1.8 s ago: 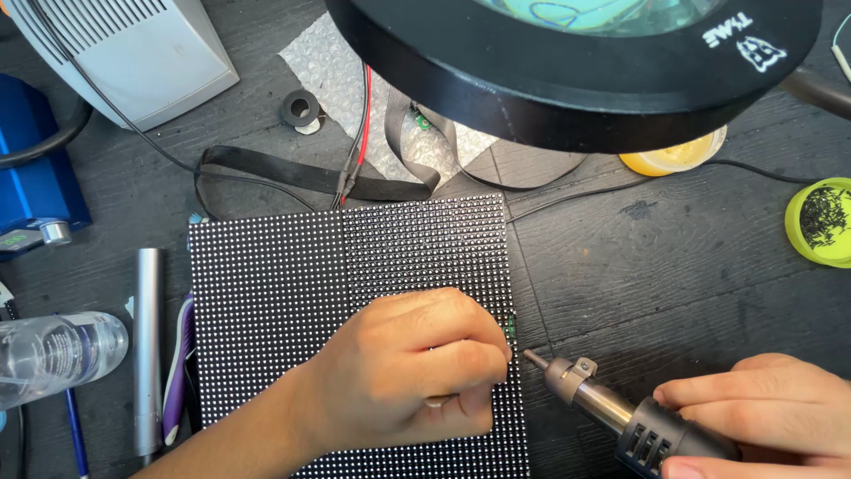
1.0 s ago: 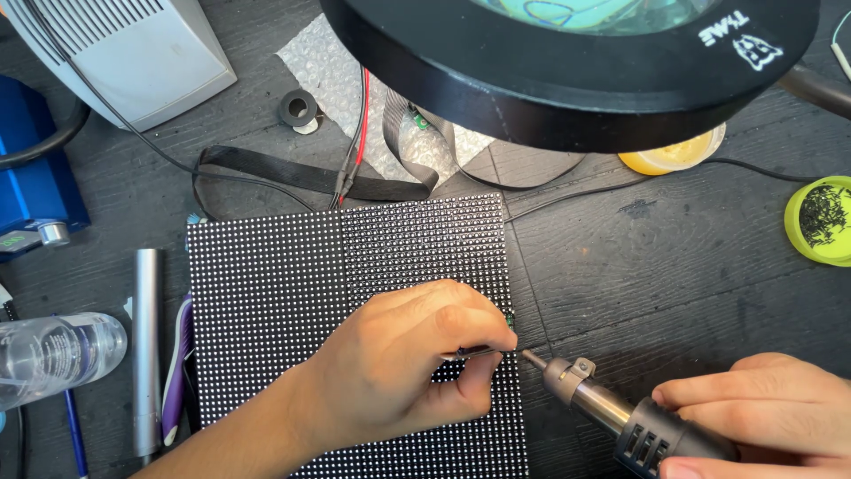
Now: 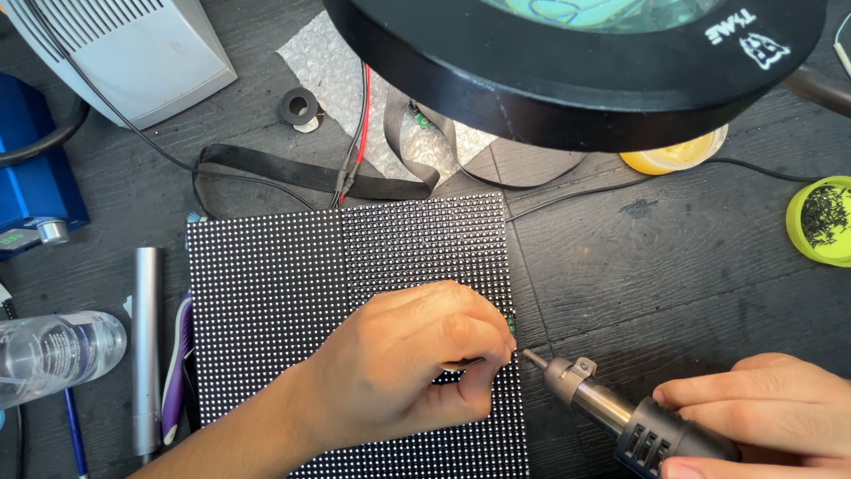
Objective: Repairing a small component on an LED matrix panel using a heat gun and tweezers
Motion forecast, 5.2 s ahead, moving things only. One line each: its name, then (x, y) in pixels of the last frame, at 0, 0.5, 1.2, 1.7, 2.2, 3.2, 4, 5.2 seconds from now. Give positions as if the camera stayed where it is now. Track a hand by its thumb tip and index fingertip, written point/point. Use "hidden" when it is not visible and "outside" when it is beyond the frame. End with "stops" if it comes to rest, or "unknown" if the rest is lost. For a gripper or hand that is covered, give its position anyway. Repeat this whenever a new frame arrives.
metal tweezers: (461, 362) (460, 358) (459, 355) (459, 355) (457, 355) (457, 361) (459, 403) (457, 385)
left hand: (493, 352)/(500, 355) (490, 352)/(500, 351) (490, 348)/(500, 346) (493, 348)/(498, 348) (490, 348)/(498, 345) (495, 355)/(492, 354) (500, 371)/(500, 380) (495, 356)/(502, 366)

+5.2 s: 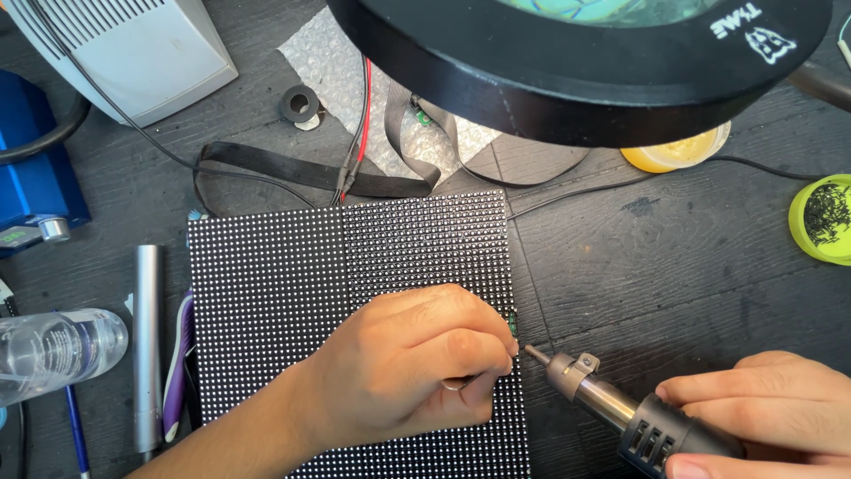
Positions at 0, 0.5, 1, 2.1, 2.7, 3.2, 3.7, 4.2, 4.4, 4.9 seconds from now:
heat gun with metal nozzle: (640, 420) (640, 421) (646, 427) (660, 428) (657, 422) (654, 421) (653, 425) (658, 416) stops
right hand: (688, 473)/(665, 464) (685, 471)/(669, 465) (692, 478)/(686, 469) outside/(706, 475) outside/(702, 458) outside/(699, 454) outside/(701, 457) outside/(717, 445) outside/(721, 443) outside/(716, 442)

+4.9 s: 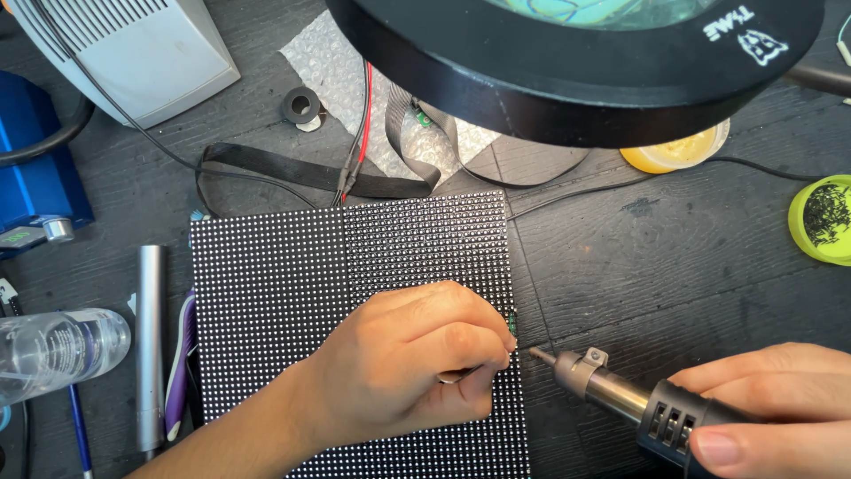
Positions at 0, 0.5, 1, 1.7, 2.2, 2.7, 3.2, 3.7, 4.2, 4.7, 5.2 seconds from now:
metal tweezers: (452, 378) (454, 377) (455, 383) (456, 379) (483, 352) (491, 356) (491, 361) (477, 375) (476, 388) (475, 392) (476, 400)
left hand: (495, 353)/(494, 358) (496, 352)/(498, 357) (497, 356)/(498, 360) (497, 353)/(499, 358) (501, 350)/(524, 324) (504, 348)/(528, 333) (504, 353)/(530, 335) (502, 363)/(512, 359) (500, 370)/(510, 367) (499, 369)/(511, 369) (502, 382)/(511, 375)

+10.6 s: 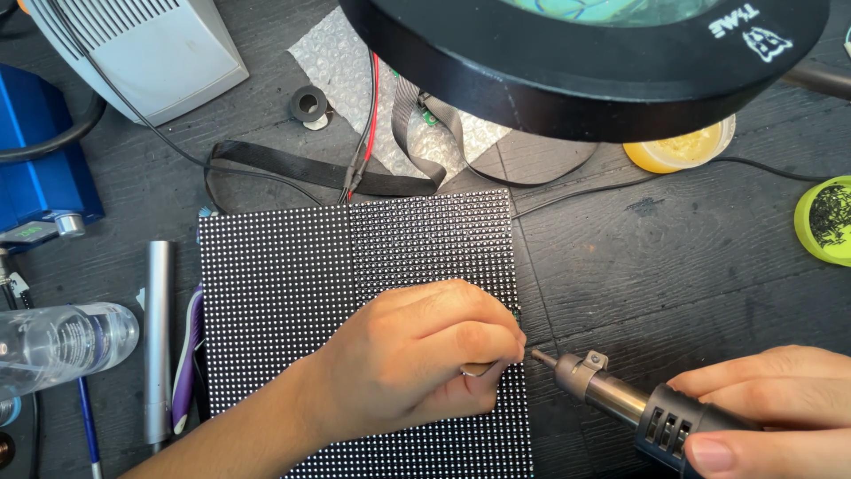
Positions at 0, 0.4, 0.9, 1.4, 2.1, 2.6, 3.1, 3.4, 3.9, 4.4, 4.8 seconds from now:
right hand: outside/(699, 446) outside/(698, 443) outside/(698, 444) outside/(701, 444) outside/(701, 443) outside/(700, 443) outside/(696, 427) outside/(698, 431) outside/(706, 444) outside/(704, 438) outside/(700, 433)

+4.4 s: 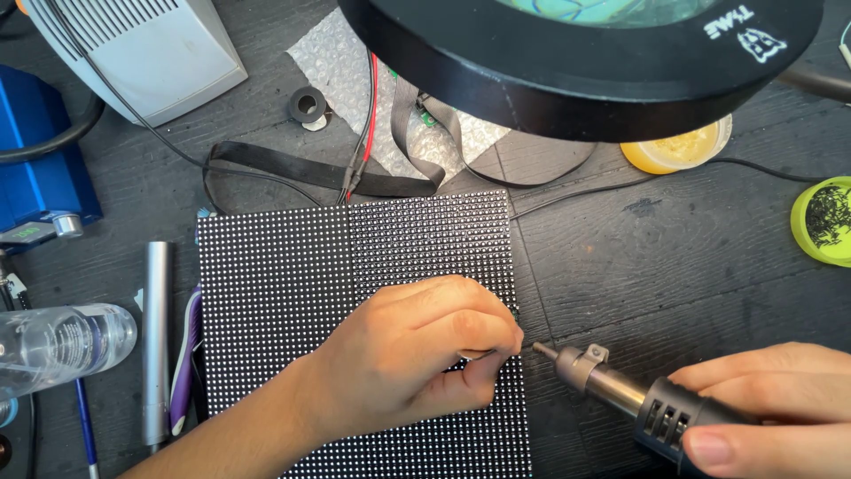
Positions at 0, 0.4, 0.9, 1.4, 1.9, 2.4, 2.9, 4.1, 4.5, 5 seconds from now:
heat gun with metal nozzle: (649, 408) (648, 404) (645, 405) (645, 405) (645, 405) (645, 405) (644, 405) (642, 406) (640, 431) (622, 460)
metal tweezers: (475, 355) (474, 353) (474, 354) (474, 357) (473, 359) (473, 359) (475, 364) (485, 426) (483, 425) (488, 418)
left hand: (502, 349)/(511, 344) (504, 351)/(510, 343) (502, 349)/(511, 344) (503, 354)/(511, 348) (505, 352)/(509, 350) (502, 353)/(510, 347) (504, 351)/(509, 350) (519, 377)/(514, 380) (518, 377)/(512, 377) (519, 396)/(516, 377)
right hand: outside/(701, 436) outside/(696, 432) outside/(694, 432) outside/(695, 435) outside/(694, 434) outside/(696, 436) outside/(690, 431) (698, 473)/(680, 451) (675, 463)/(688, 432) (726, 450)/(708, 459)

